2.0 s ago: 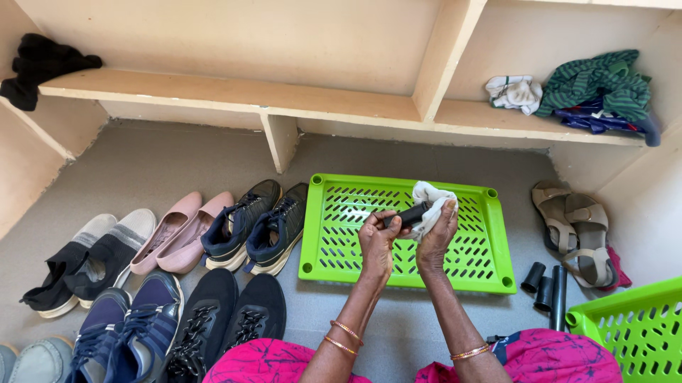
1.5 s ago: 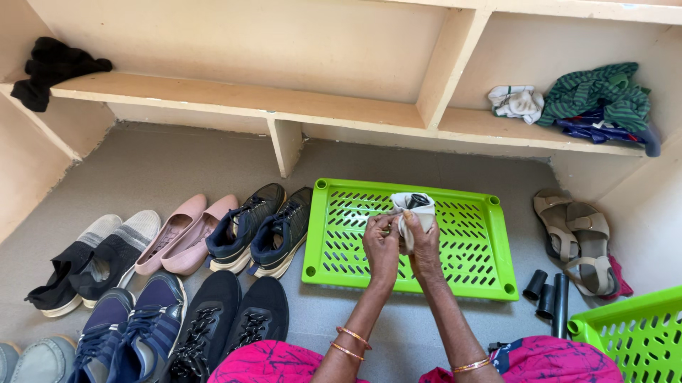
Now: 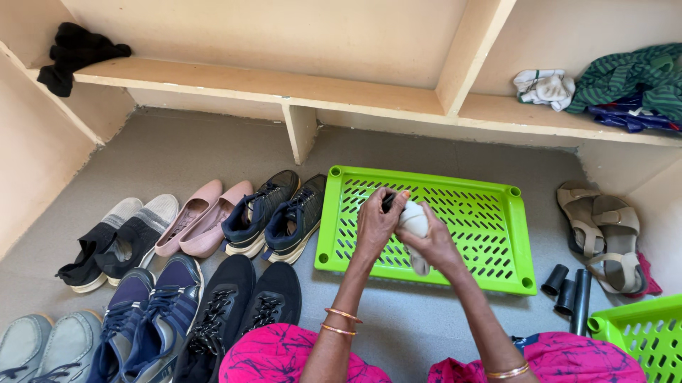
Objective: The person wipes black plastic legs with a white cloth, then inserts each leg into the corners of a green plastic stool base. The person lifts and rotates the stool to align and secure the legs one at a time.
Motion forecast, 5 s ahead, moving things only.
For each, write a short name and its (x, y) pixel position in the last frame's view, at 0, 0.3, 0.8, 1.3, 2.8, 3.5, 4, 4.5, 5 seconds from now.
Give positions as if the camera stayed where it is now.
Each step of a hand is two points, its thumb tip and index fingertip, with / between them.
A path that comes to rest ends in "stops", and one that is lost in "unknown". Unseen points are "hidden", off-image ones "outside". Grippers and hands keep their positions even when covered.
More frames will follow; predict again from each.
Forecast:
black plastic leg: (388, 201) (401, 210) (404, 218) (412, 206) (418, 200) (432, 204) (433, 198) (407, 203) (420, 210)
white wiping cloth: (415, 223) (418, 236) (419, 234) (426, 229) (443, 206) (442, 207) (446, 212) (428, 222) (439, 224)
left hand: (404, 191)/(400, 201) (398, 190)/(396, 203) (393, 189)/(393, 205) (403, 194)/(400, 188) (419, 203)/(403, 193) (417, 200)/(421, 229) (426, 209)/(424, 239) (417, 199)/(421, 200) (413, 204)/(425, 196)
right hand: (397, 232)/(406, 214) (403, 227)/(398, 216) (427, 209)/(412, 215) (435, 204)/(423, 213) (453, 199)/(439, 191) (436, 203)/(427, 205) (443, 208)/(431, 207) (418, 220)/(424, 211) (447, 212)/(435, 204)

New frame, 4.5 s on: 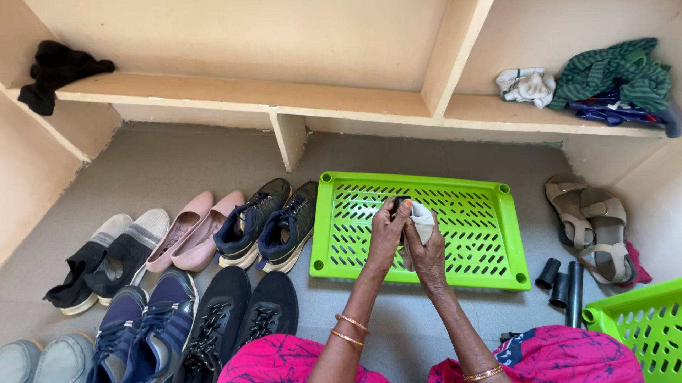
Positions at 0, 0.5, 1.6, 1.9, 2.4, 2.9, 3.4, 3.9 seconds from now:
black plastic leg: (399, 205) (411, 212) (426, 210) (423, 212) (405, 205) (406, 207) (400, 206) (418, 204)
white wiping cloth: (420, 223) (431, 225) (437, 219) (438, 222) (439, 235) (423, 242) (420, 204) (431, 228)
left hand: (408, 201)/(413, 202) (404, 207)/(415, 198) (421, 229)/(422, 210) (426, 228)/(429, 218) (404, 211)/(404, 207) (402, 216)/(403, 208) (404, 214)/(402, 208) (406, 210)/(415, 204)
right hand: (411, 222)/(416, 213) (438, 213)/(427, 206) (433, 216)/(433, 209) (445, 213)/(433, 210) (435, 216)/(449, 216) (422, 254)/(419, 234) (420, 208)/(423, 203) (438, 198)/(424, 196)

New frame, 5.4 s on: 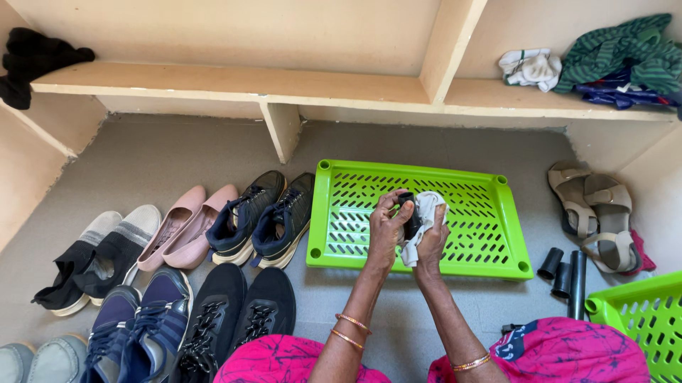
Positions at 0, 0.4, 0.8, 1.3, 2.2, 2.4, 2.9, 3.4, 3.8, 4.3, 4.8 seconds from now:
black plastic leg: (409, 214) (411, 215) (398, 201) (403, 203) (394, 194) (389, 204) (395, 199) (401, 204) (403, 203) (411, 209) (414, 208)
white wiping cloth: (424, 220) (427, 226) (425, 222) (422, 220) (400, 213) (407, 197) (410, 204) (413, 236) (419, 226) (426, 234) (430, 231)
left hand: (413, 205)/(411, 198) (413, 211)/(409, 195) (416, 201)/(407, 201) (404, 196)/(402, 195) (363, 201)/(396, 191) (368, 206)/(402, 192) (393, 197)/(401, 204) (393, 195)/(407, 190) (402, 196)/(405, 201) (407, 203)/(410, 197) (418, 209)/(410, 199)
right hand: (444, 207)/(418, 207) (438, 199)/(419, 200) (422, 212)/(420, 205) (432, 201)/(417, 196) (390, 225)/(394, 206) (399, 207)/(403, 192) (410, 203)/(413, 191) (411, 214)/(417, 200) (437, 205)/(422, 201) (451, 204)/(427, 202) (452, 203)/(428, 206)

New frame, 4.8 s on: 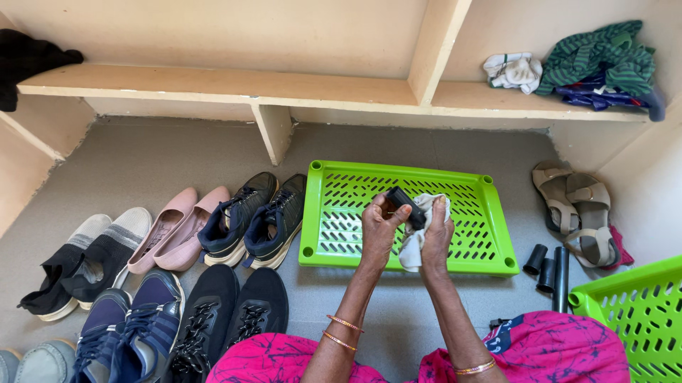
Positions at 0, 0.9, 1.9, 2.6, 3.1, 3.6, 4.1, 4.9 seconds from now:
black plastic leg: (406, 206) (409, 208) (412, 213) (405, 206) (413, 205) (406, 210) (419, 214) (393, 204)
white wiping cloth: (422, 229) (440, 214) (425, 212) (428, 222) (433, 213) (424, 201) (433, 211) (423, 216)
left hand: (410, 207)/(402, 198) (414, 213)/(404, 179) (416, 217)/(397, 193) (414, 211)/(406, 192) (417, 207)/(414, 202) (414, 216)/(410, 208) (411, 226)/(418, 204) (394, 202)/(390, 194)
right hand: (443, 201)/(420, 205) (457, 179)/(440, 184) (446, 203)/(425, 196) (413, 225)/(424, 212) (438, 213)/(433, 208) (435, 208)/(437, 194) (435, 197)/(430, 194) (423, 217)/(431, 206)

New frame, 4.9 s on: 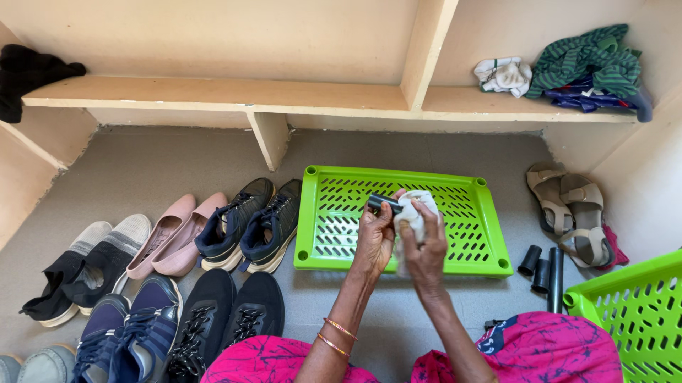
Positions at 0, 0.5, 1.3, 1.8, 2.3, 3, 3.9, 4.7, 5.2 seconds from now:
black plastic leg: (387, 204) (405, 208) (398, 207) (399, 214) (411, 218) (406, 213) (381, 199) (393, 200) (389, 200)
white wiping cloth: (416, 216) (420, 228) (417, 227) (416, 217) (431, 228) (425, 221) (402, 238) (402, 211) (395, 208)
left hand: (387, 202)/(384, 194) (410, 214)/(407, 199) (408, 209)/(405, 200) (396, 221)/(399, 199) (399, 225)/(403, 200) (408, 219)/(407, 209) (385, 202)/(382, 199) (394, 209)/(395, 202) (388, 211)/(393, 209)
right hand: (416, 217)/(424, 206) (446, 201)/(425, 206) (434, 211)/(420, 212) (406, 207)/(421, 191) (436, 201)/(430, 207) (421, 206)/(421, 198) (406, 250)/(398, 234) (410, 205)/(414, 194) (397, 218)/(404, 199)

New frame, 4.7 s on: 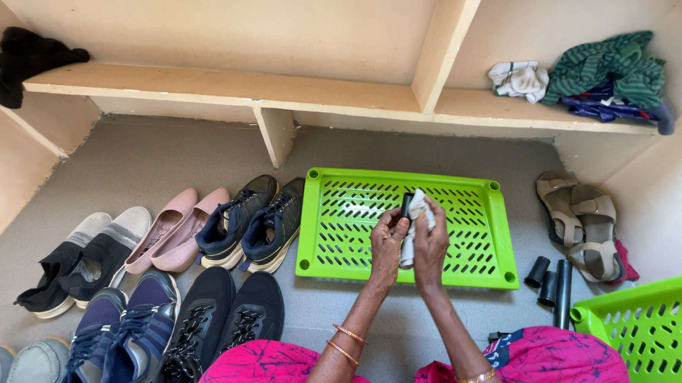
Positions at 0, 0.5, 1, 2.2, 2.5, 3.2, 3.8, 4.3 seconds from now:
black plastic leg: (406, 209) (401, 208) (411, 217) (421, 224) (427, 231) (523, 229) (517, 229) (530, 225)
white wiping cloth: (417, 222) (409, 219) (416, 239) (443, 235) (422, 311) (429, 314) stops
green plastic stool base: (405, 227) (405, 227) (405, 227) (405, 227) (405, 227) (405, 227) (410, 223) (418, 221)
left hand: (406, 219)/(407, 211) (400, 220)/(405, 217) (416, 229)/(408, 214) (416, 220)/(415, 215) (431, 228)/(421, 223) (512, 283)/(489, 242) (462, 285)/(471, 265) (448, 274)/(453, 260)
right hand: (424, 216)/(428, 204) (410, 228)/(418, 208) (431, 221)/(422, 210) (460, 211)/(439, 213) (415, 287)/(418, 282) (516, 231)/(517, 236) (519, 222)/(507, 232) (536, 219)/(518, 227)

